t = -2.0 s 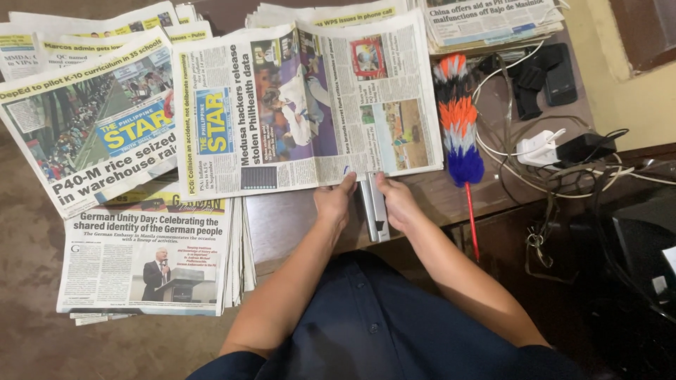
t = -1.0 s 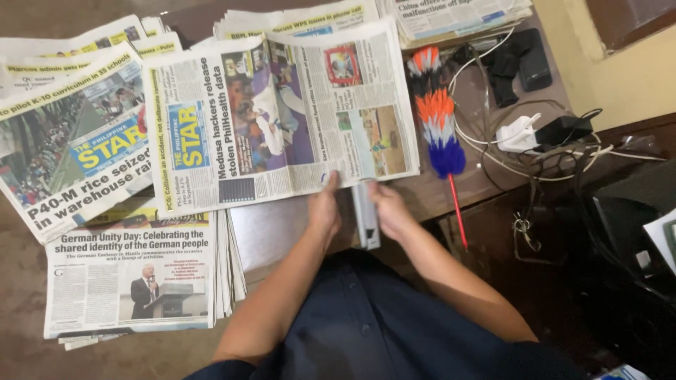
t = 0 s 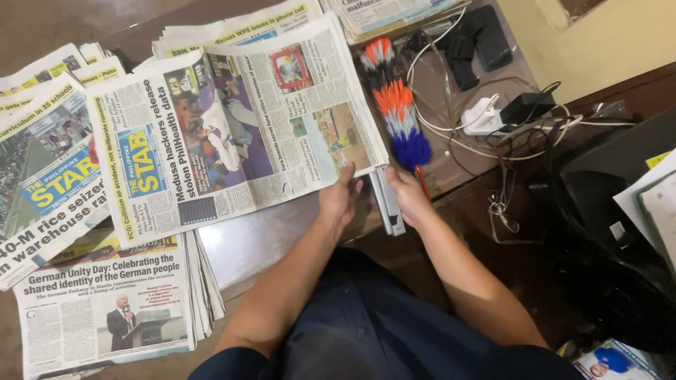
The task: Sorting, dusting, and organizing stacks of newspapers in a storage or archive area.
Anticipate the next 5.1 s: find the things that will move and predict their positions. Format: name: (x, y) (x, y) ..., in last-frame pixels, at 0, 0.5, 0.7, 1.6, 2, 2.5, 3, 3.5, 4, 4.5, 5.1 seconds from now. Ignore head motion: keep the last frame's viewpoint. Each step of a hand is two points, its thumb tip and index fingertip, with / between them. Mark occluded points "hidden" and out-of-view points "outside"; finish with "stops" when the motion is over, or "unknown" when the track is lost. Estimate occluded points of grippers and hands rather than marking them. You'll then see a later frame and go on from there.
Philippine Star newspaper, 'Medusa hackers' headline: (237, 131) (242, 128) (242, 126) (242, 127) (231, 131) (229, 133) (196, 216) outside outside (85, 187) (47, 175)
grey metal stapler: (388, 201) (387, 197) (386, 196) (384, 195) (372, 207) (444, 176) (448, 186) stops
left hand: (351, 160)/(344, 167) (357, 161)/(347, 167) (370, 158)/(355, 157) (369, 156)/(358, 161) (372, 166)/(366, 176) (264, 206)/(260, 207) (173, 203)/(176, 217) outside outside (49, 249)/(43, 260) (44, 211)/outside
right hand: (386, 169)/(378, 173) (383, 163)/(377, 171) (382, 164)/(376, 172) (378, 162)/(372, 171) (374, 172)/(366, 182) (440, 146)/(444, 155) (346, 140)/(351, 112) (253, 239)/(248, 231) (131, 169)/(65, 167) (211, 227)/(203, 215) (325, 200)/(328, 187)

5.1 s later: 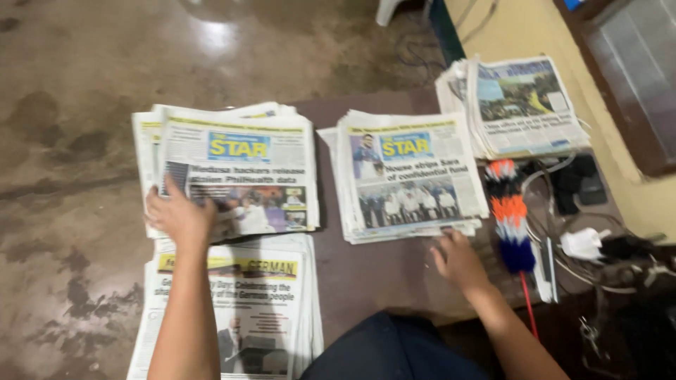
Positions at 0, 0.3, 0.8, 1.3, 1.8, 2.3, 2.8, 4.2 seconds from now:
Philippine Star newspaper, 'Medusa hackers' headline: (239, 172) (264, 178) stops
Philippine Star newspaper, 'House strips Sara' headline: (412, 173) (412, 173) (408, 179) (411, 179) (417, 196) (415, 202) stops
multicolored feather duster with red handle: (511, 222) (511, 222) (511, 222) (511, 222) (511, 222) (511, 222) (511, 222) (406, 216)
left hand: (207, 201)/(168, 176) (342, 211)/(334, 200) (371, 230)/(358, 214) (376, 233)/(363, 219) (361, 242)/(349, 234) (352, 245)/(343, 236) (348, 247)/(340, 242) (353, 251)/(347, 248)
right hand: (433, 250)/(436, 239) (454, 232)/(458, 221) (467, 214)/(475, 201) (477, 212)/(484, 205) (483, 234)/(488, 229) (481, 241)/(487, 235) (499, 242)/(502, 237) (471, 281)/(461, 268)

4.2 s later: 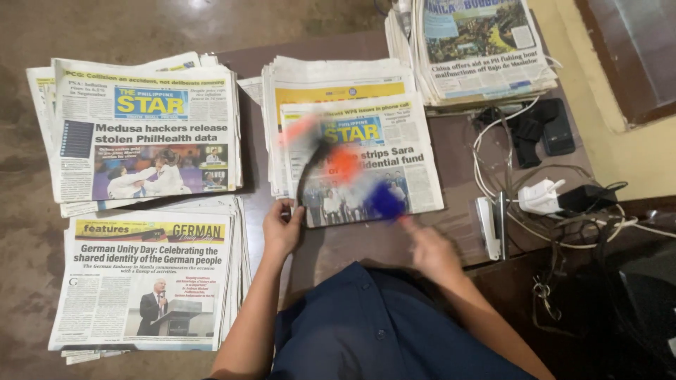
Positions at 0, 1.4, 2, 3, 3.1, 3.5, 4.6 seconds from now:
Philippine Star newspaper, 'House strips Sara' headline: (362, 161) (367, 184) (368, 183) (383, 198) (383, 200) (373, 193) (330, 134)
multicolored feather duster with red handle: (354, 174) (470, 180) (471, 179) (471, 178) (471, 177) (484, 160) (390, 153)
left hand: (301, 211)/(295, 208) (303, 225)/(302, 225) (309, 227)/(304, 220) (315, 235)/(316, 230) (314, 222)/(311, 216) (308, 218)/(299, 215) (300, 173)/(290, 170)
right hand: (418, 239)/(409, 226) (444, 253)/(452, 239) (441, 255)/(449, 244) (451, 250)/(462, 237) (452, 250)/(463, 237) (460, 246)/(468, 231) (428, 223)/(425, 218)

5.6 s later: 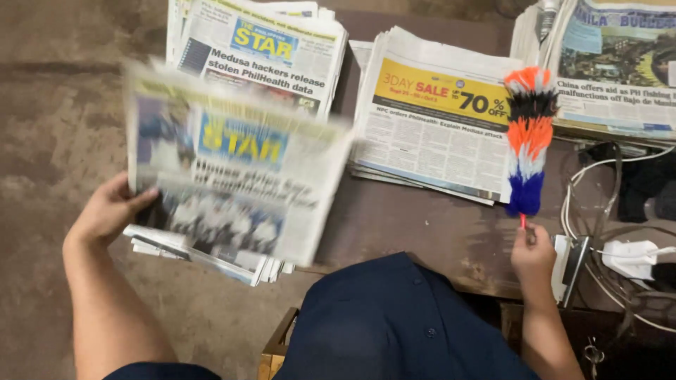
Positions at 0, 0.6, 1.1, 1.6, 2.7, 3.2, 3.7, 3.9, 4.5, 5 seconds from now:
Philippine Star newspaper, 'House strips Sara' headline: (235, 169) (232, 198) stops
multicolored feather duster with red handle: (528, 151) (428, 129) (540, 147) (620, 192) (577, 206) stops
newspaper section with yellow '3 Day Sale' ad: (438, 121) (438, 121) (438, 121) (438, 121) (438, 121) (444, 128) (440, 129) (441, 129) (479, 205) (483, 198)
left hand: (151, 197)/(154, 184) (260, 167)/(263, 154) (360, 166)/(371, 161) (359, 170)/(365, 167) (353, 167)/(350, 153) (365, 175)/(361, 165) (360, 180)/(361, 172) (357, 184)/(366, 163) (359, 186)/(366, 187) (356, 169)/(359, 158)
right hand: (521, 232)/(526, 225) (447, 224)/(448, 201) (531, 241)/(538, 220) (537, 269)/(565, 258) (489, 238)/(499, 231) (504, 221)/(515, 213) (511, 204)/(517, 198) (513, 204)/(517, 200) (510, 208)/(549, 200) (500, 238)/(488, 234)

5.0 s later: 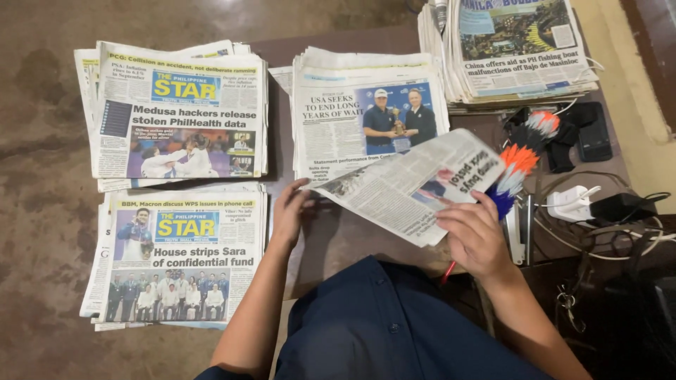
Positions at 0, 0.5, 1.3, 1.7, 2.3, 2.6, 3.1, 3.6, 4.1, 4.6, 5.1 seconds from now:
multicolored feather duster with red handle: (514, 172) (514, 172) (514, 172) (514, 172) (514, 172) (514, 172) (514, 172) (514, 172) (514, 172) (514, 172) (553, 138)
newspaper section with yellow '3 Day Sale' ad: (417, 190) (426, 201) (411, 245) (414, 250) (411, 248) (405, 254) (434, 258) (412, 250) (173, 217) (171, 278) (180, 279)
newspaper sports section, 'USA seeks' headline: (370, 121) (360, 138) (390, 218) (409, 237) (396, 237) (395, 247) hidden hidden hidden hidden hidden
newspaper Business section, 'Six groups eye NAIA' headline: hidden (376, 124) (376, 124) (376, 124) (381, 154) (379, 157) (393, 243) (401, 240) hidden hidden hidden
left hand: (307, 192)/(308, 181) (317, 205)/(309, 187) (331, 240)/(352, 224) (341, 210)/(347, 198) (332, 210)/(341, 207) (319, 194)/(295, 182) (320, 246)/(325, 245) (360, 252)/(371, 238) (97, 268)/(97, 260) (109, 300)/(102, 311) (224, 241)/(202, 236)
right hand: (448, 221)/(436, 221) (443, 235)/(436, 238) (441, 225)/(438, 225) (445, 230)/(438, 232) (439, 230)/(435, 219) (437, 236)/(428, 240) (444, 227)/(442, 234) (429, 239)/(447, 232) (534, 204)/(549, 198) (451, 257)/(468, 274) (474, 245)/(469, 239)

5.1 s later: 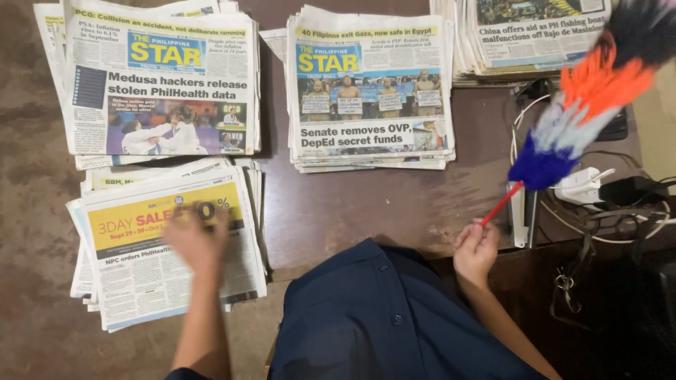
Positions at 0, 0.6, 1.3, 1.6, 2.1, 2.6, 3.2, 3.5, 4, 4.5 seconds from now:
multicolored feather duster with red handle: (576, 116) (438, 77) (387, 101) (376, 121) (452, 75) (533, 154) (526, 154) stops
Philippine Star newspaper, 'Senate removes OVP' headline: (372, 91) (372, 91) (372, 91) (372, 91) (372, 91) (372, 91) (380, 87) (374, 94) (366, 117) (370, 120)
left hand: (219, 212)/(196, 206) (274, 204)/(249, 187) (343, 157)/(341, 142) (344, 156)/(343, 135) (346, 155)/(343, 140) (338, 154)/(333, 146) (322, 145)/(297, 124) (307, 148)/(293, 132) (298, 171)/(288, 152) (304, 160)/(296, 152)
right hand: (478, 226)/(473, 220) (451, 185)/(453, 173) (441, 221)/(439, 207) (449, 208)/(448, 198) (477, 194)/(478, 182) (466, 235)/(466, 241) (455, 199)/(465, 201) (447, 165)/(464, 153) (444, 172)/(449, 170) (438, 184)/(443, 177)

